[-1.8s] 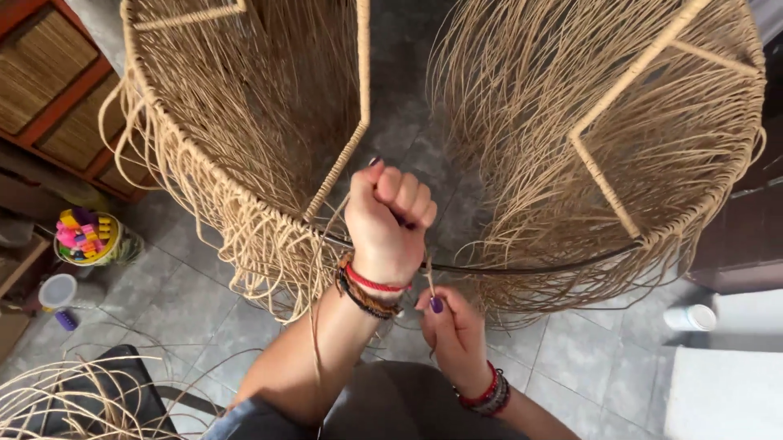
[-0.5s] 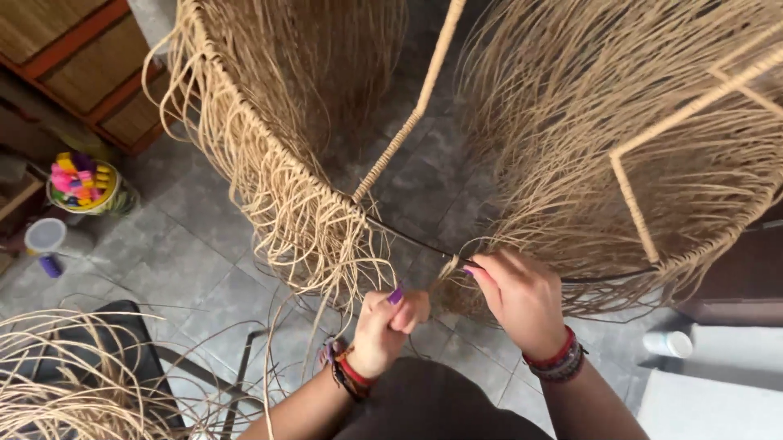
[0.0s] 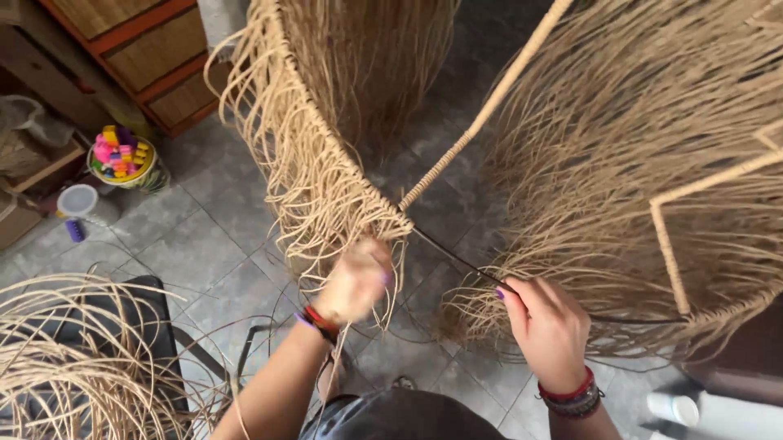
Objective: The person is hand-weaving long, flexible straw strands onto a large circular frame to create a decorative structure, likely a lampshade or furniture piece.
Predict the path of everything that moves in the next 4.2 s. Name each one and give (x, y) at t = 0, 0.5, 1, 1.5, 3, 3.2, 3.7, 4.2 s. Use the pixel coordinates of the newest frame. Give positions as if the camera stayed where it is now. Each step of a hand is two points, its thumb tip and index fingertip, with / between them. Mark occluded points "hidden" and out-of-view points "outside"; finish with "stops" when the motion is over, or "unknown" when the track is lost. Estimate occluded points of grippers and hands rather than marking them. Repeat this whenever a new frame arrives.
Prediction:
long tan straw strand: (389, 232) (403, 279) hidden hidden hidden hidden hidden hidden
left hand: (378, 269)/(379, 262) (386, 313)/(386, 274) outside/(281, 394) outside outside outside outside outside
right hand: (502, 287)/(506, 286) (504, 310)/(513, 267) (372, 433)/(343, 412) outside outside (250, 416)/(268, 422) (228, 402)/(232, 413) (223, 419)/(240, 431)

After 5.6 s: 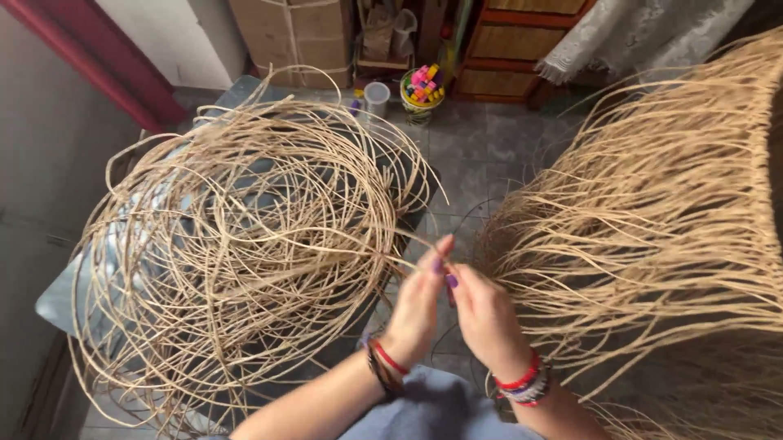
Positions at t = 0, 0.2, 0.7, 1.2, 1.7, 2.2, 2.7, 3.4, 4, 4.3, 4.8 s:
long tan straw strand: (438, 259) (425, 271) (426, 263) (434, 268) (455, 296) (562, 389) outside outside outside outside (714, 415)
left hand: (429, 257)/(443, 234) (359, 232)/(371, 212) (342, 217)/(358, 199) (359, 218)/(382, 204) (429, 263)/(464, 257) (529, 325)/(523, 348) outside (604, 423)/(622, 426) (630, 363)/(630, 369) outside (648, 307)/(648, 311)
right hand: (463, 284)/(447, 273) (480, 291)/(465, 286) (489, 286)/(472, 292) (485, 288)/(466, 295) (470, 320)/(451, 325) (595, 432)/(577, 427) outside outside outside outside outside

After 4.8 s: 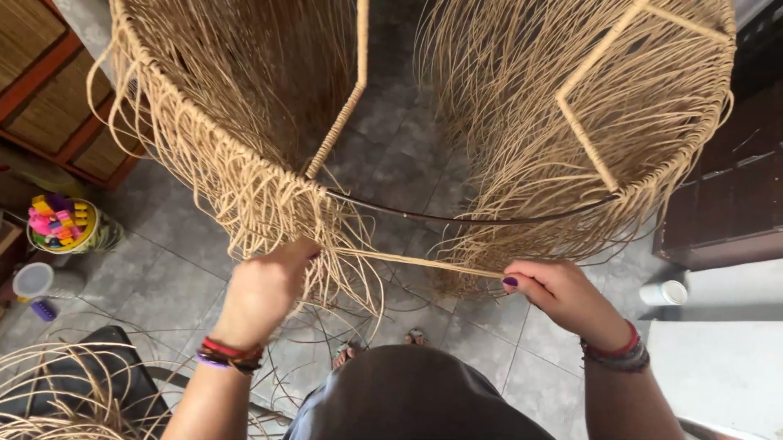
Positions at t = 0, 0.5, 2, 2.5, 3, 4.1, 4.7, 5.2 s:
long tan straw strand: (414, 262) (410, 252) (483, 267) (474, 264) (475, 231) (456, 237) (467, 242) (478, 234)
left hand: (306, 258)/(317, 252) (302, 244)/(304, 240) (485, 258)/(484, 257) (447, 278)/(466, 260) (312, 250)/(302, 277) (312, 265)/(330, 240) (301, 269)/(310, 249) (473, 224)/(469, 224)
right hand: (508, 278)/(508, 293) (513, 273)/(512, 277) (481, 278)/(486, 280) (480, 264)/(474, 270) (489, 252)/(483, 272) (464, 272)/(452, 274) (478, 264)/(455, 267) (488, 252)/(489, 251)

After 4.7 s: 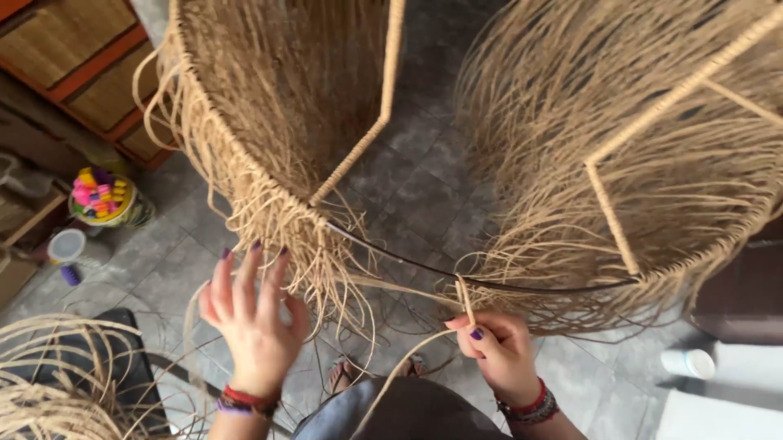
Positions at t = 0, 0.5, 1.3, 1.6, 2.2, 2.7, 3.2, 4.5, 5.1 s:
long tan straw strand: (464, 297) (474, 297) (455, 290) (459, 307) (456, 296) (456, 300) (451, 293) (347, 241) hidden
left hand: (292, 294)/(304, 276) (466, 291)/(465, 286) (413, 203)/(415, 256) (407, 194)/(414, 244) (402, 253)/(424, 291) (389, 312)/(394, 352) (445, 302)/(452, 295) (348, 281)/(342, 259) (331, 357)/(335, 312)
right hand: (472, 323)/(448, 322) (483, 316)/(485, 314) (457, 314)/(444, 334) (464, 330)/(446, 346) (460, 331)/(440, 343) (472, 335)/(471, 317) (468, 293)/(472, 291) (464, 291)/(465, 266) (350, 337)/(320, 314)

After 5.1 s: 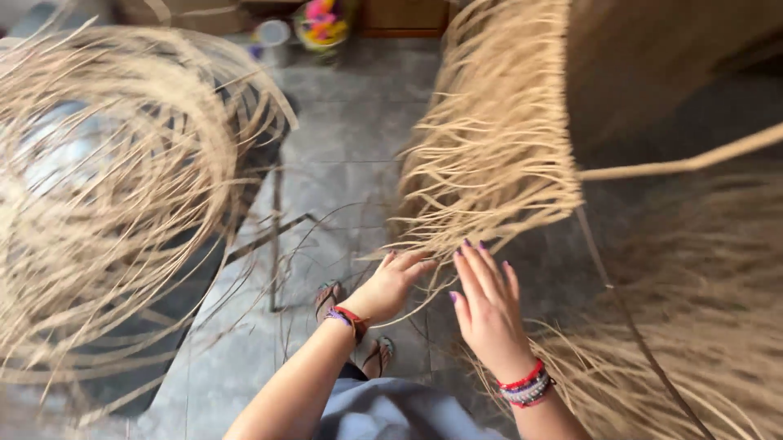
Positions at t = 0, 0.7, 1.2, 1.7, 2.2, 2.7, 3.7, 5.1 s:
long tan straw strand: hidden hidden (222, 210) (216, 190) (211, 153) (166, 192) (398, 266) (486, 360)
left hand: (400, 289)/(437, 263) (210, 233)/(229, 218) (191, 231)/(259, 238) (18, 155)/(29, 153) (299, 231)/(303, 221) (98, 136)/(130, 153) (368, 201)/(392, 222) (468, 325)/(474, 324)
right hand: (454, 294)/(454, 256) (283, 242)/(263, 212) (242, 176)/(251, 198) (320, 192)/(330, 210) (229, 182)/(213, 165) (303, 243)/(304, 208) (419, 300)/(401, 310) (499, 398)/(492, 381)

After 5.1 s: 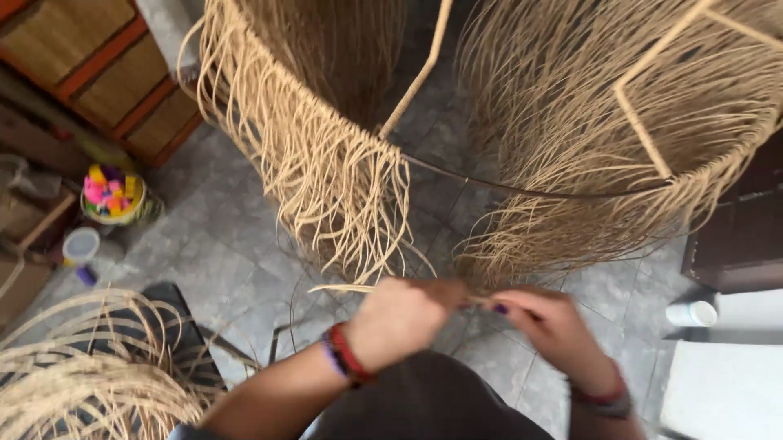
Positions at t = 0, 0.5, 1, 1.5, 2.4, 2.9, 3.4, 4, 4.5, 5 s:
long tan straw strand: (477, 301) (483, 319) (478, 284) (463, 276) (514, 258) (512, 244) (510, 179) (546, 206) (542, 232) (545, 210)
left hand: (444, 298)/(446, 292) (462, 335)/(462, 270) (412, 289)/(420, 253) (407, 282)/(406, 257) (488, 266)/(492, 261) (490, 244)/(496, 238) (480, 232)/(505, 191) (498, 235)/(495, 240) (543, 250)/(542, 245) (539, 230)/(543, 228)
right hand: (510, 310)/(496, 304) (519, 328)/(515, 324) (535, 303)/(524, 302) (528, 288)/(523, 294) (527, 260)/(529, 264) (539, 252)/(536, 252) (534, 191)/(526, 184) (538, 220)/(559, 186) (535, 262)/(532, 252) (562, 228)/(551, 224)

